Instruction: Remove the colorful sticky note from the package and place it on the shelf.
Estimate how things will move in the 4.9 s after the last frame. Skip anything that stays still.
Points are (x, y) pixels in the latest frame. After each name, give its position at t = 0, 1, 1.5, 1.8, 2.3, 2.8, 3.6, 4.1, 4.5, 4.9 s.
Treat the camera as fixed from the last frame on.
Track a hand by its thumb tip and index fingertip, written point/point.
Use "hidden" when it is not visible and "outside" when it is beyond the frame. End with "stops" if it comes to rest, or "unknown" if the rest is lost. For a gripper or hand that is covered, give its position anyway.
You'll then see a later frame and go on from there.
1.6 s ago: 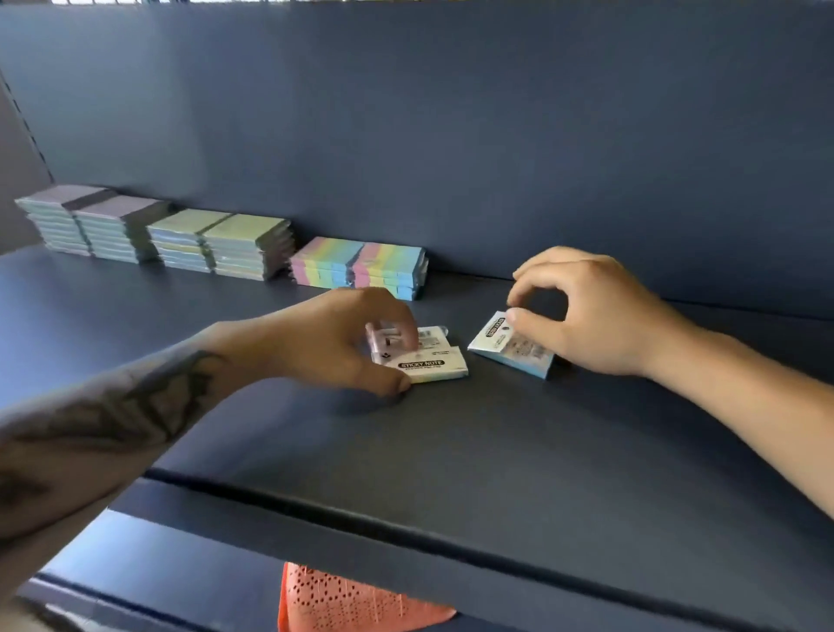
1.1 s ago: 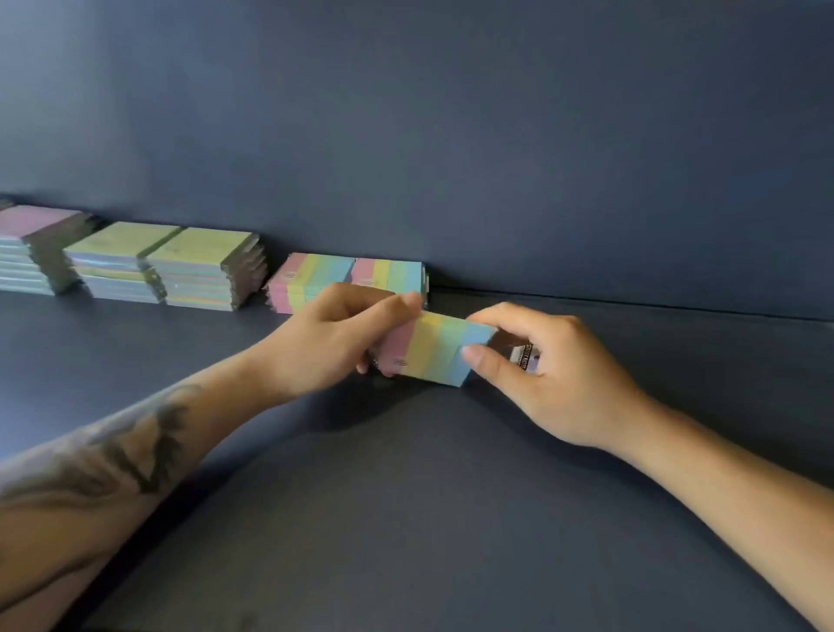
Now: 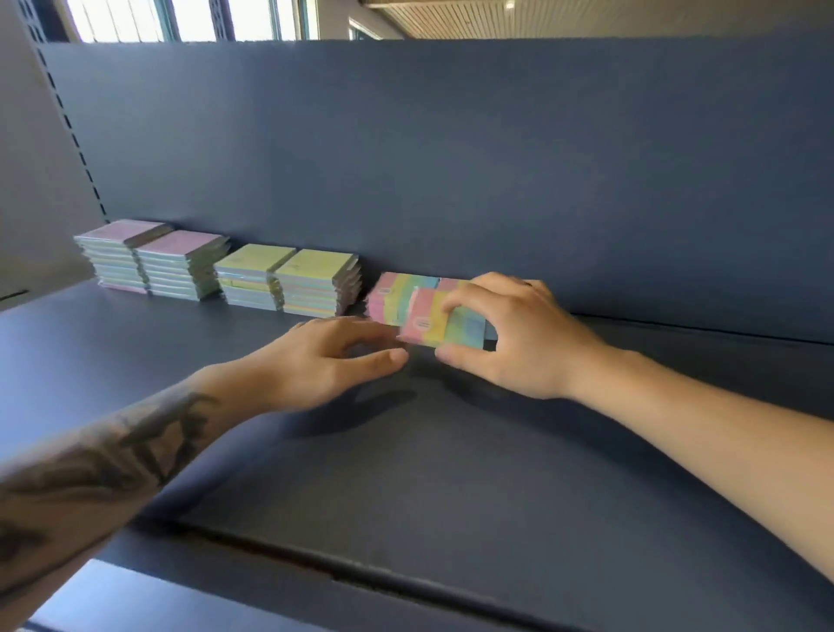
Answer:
rainbow striped sticky note pack: (442, 319) (404, 279) stops
rainbow striped sticky note pack: (599, 382) (599, 382) (630, 390) (625, 390) (630, 356) (621, 357) (617, 358) (515, 335) (474, 293) (470, 289)
left hand: (406, 351)/(407, 344) (373, 365)/(369, 345) (590, 399)/(593, 361) (603, 411)/(612, 372) (610, 324)/(577, 356) (590, 346)/(594, 352) (602, 349)/(597, 352) (466, 372)/(449, 325) (433, 387)/(421, 344) (429, 386)/(421, 344)
right hand: (437, 351)/(440, 311) (413, 280)/(421, 270) (621, 342)/(623, 357) (655, 357)/(649, 368) (656, 362)/(652, 368) (647, 366)/(659, 290) (610, 423)/(615, 329) (507, 379)/(507, 321) (459, 312)/(468, 285) (457, 307)/(467, 281)

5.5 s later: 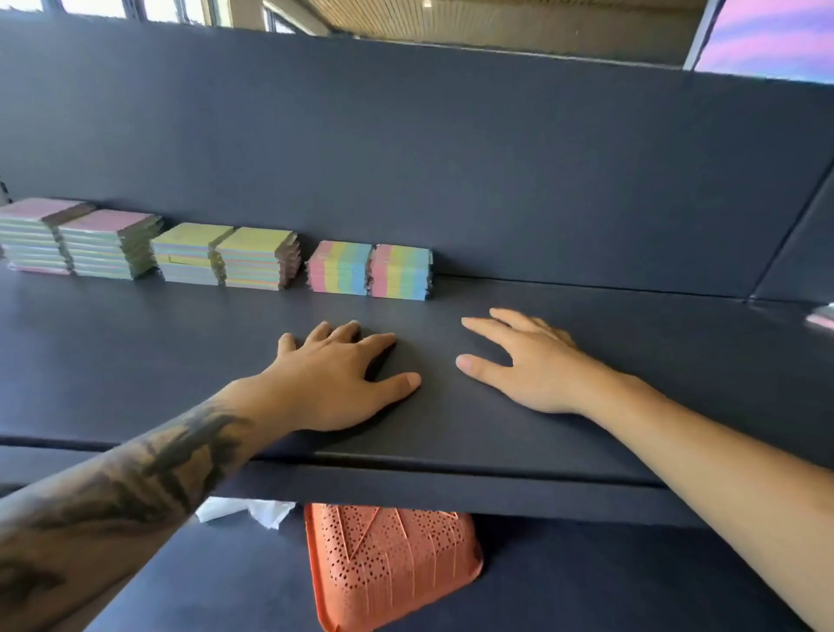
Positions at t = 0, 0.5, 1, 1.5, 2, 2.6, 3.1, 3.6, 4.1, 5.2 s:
rainbow striped sticky note pack: hidden hidden hidden hidden hidden outside outside hidden hidden (453, 330)
yellow sticky note pack: hidden outside outside outside outside outside outside outside outside (526, 339)
left hand: (422, 372)/(399, 334) outside outside outside outside outside outside unknown
right hand: (461, 355)/(464, 315) outside outside outside outside outside outside outside outside (517, 362)/(511, 334)

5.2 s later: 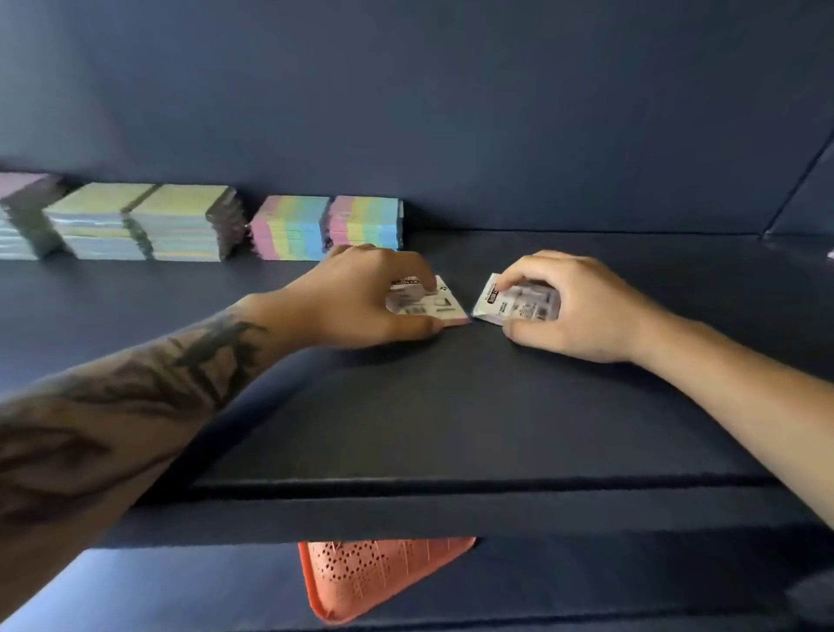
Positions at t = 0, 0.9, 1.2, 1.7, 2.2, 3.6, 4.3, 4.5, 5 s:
rainbow striped sticky note pack: (427, 301) (418, 263) (436, 228) (425, 228) (421, 252) (285, 202) stops
yellow sticky note pack: (516, 301) (509, 324) (509, 324) (509, 324) (509, 324) (509, 324) (518, 309) (514, 312) (497, 277)
left hand: (443, 323)/(433, 294) (409, 220)/(381, 280) (411, 253)/(412, 251) (415, 246)/(404, 252) (402, 240)/(390, 270) (288, 302)/(278, 282) (451, 315)/(448, 285) (462, 317)/(463, 292) (463, 278)/(455, 277)
right hand: (506, 334)/(497, 301) (444, 277)/(438, 260) (447, 254)/(465, 243) (459, 241)/(477, 229) (411, 304)/(404, 217) (286, 218)/(278, 194) (490, 310)/(488, 293) (496, 332)/(490, 298) (520, 250)/(489, 272)

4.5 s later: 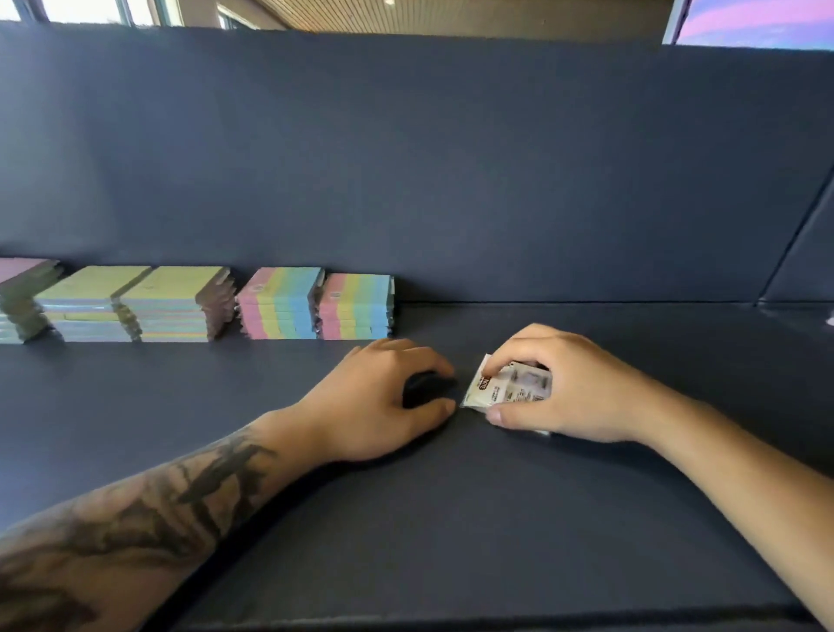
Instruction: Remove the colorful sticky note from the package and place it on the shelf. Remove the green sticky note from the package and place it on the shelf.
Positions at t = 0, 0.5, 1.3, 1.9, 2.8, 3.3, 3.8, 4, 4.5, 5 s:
yellow sticky note pack: (509, 391) (489, 357) (462, 384) (301, 367) (101, 274) (92, 274) stops
left hand: (453, 404)/(454, 375) (452, 365)/(445, 362) (437, 355)/(423, 377) (180, 397)/(197, 385) outside/(38, 363) outside/(38, 362) (99, 445)/(139, 395) (300, 518)/(319, 443) outside outside
right hand: (489, 421)/(482, 383) (508, 339)/(480, 357) (459, 434)/(458, 361) (262, 409)/(289, 353) (66, 289)/(99, 271) (71, 290)/(102, 269) (166, 432)/(204, 369) (408, 534)/(426, 448) outside outside

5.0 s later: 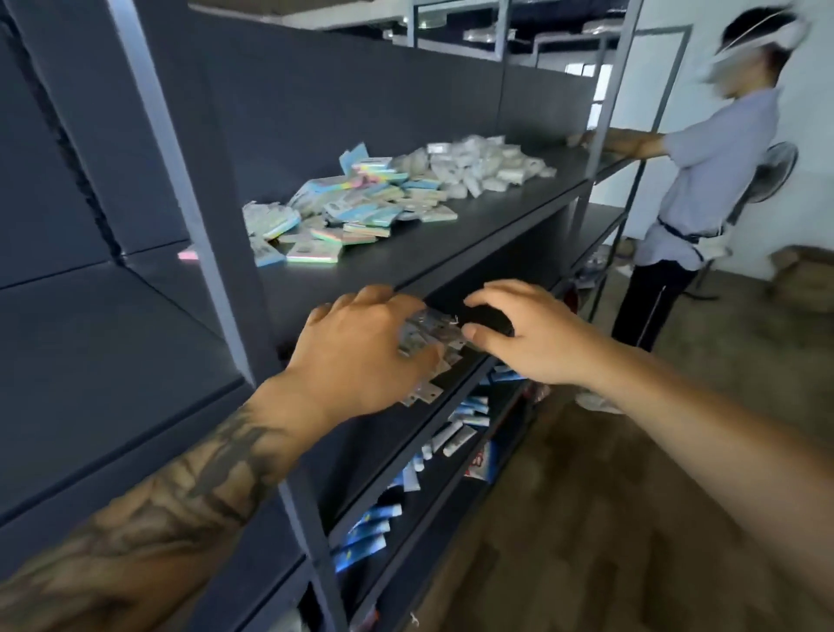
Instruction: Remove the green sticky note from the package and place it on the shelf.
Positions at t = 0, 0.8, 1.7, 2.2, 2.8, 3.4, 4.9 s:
green sticky note pack: (314, 251) (328, 250) (335, 280) (356, 303) outside hidden hidden
rainbow striped sticky note pack: hidden (359, 202) (371, 209) (407, 231) (298, 579) hidden hidden
left hand: (445, 345)/(426, 304) (369, 246)/(334, 236) (391, 264)/(348, 266) (415, 293)/(370, 284) outside unknown
right hand: (463, 326)/(463, 300) (360, 215)/(350, 195) (370, 225)/(370, 210) (413, 251)/(392, 238) (317, 614)/(256, 584) unknown

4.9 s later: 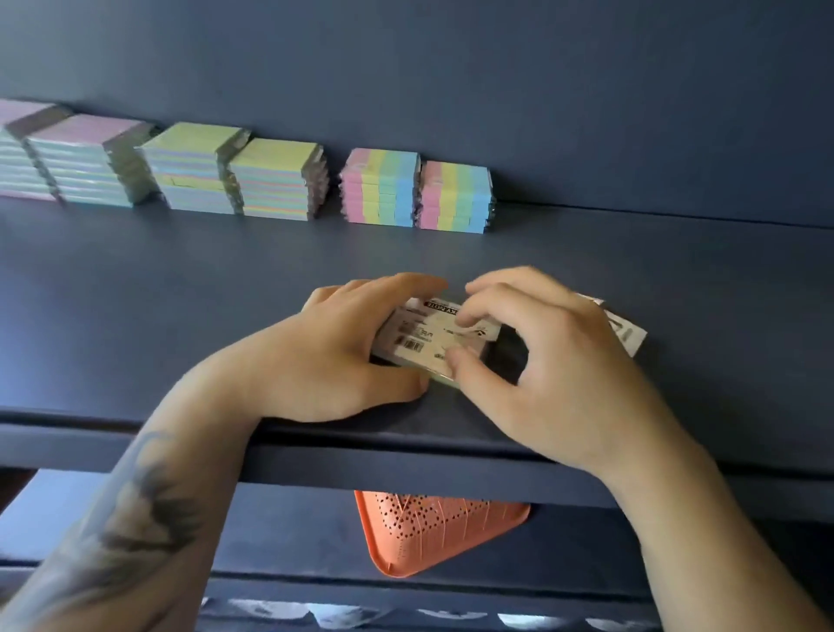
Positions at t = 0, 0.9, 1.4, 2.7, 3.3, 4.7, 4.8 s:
green sticky note pack: (434, 339) (443, 292) (458, 286) (540, 225) (533, 215) (560, 221) (560, 221)
rainbow striped sticky note pack: (618, 328) (618, 328) (618, 328) (618, 328) (618, 328) (584, 347) (585, 359)
left hand: (436, 381)/(453, 282) (420, 296)/(386, 248) (405, 273)/(415, 275) (506, 285)/(494, 263) (505, 284)/(494, 262) (498, 336)/(539, 310) (504, 342)/(542, 314)
right hand: (453, 349)/(460, 327) (478, 290)/(479, 281) (469, 312)/(530, 224) (532, 239)/(535, 227) (529, 226)/(532, 215) (531, 367)/(533, 303) (537, 380)/(546, 324)

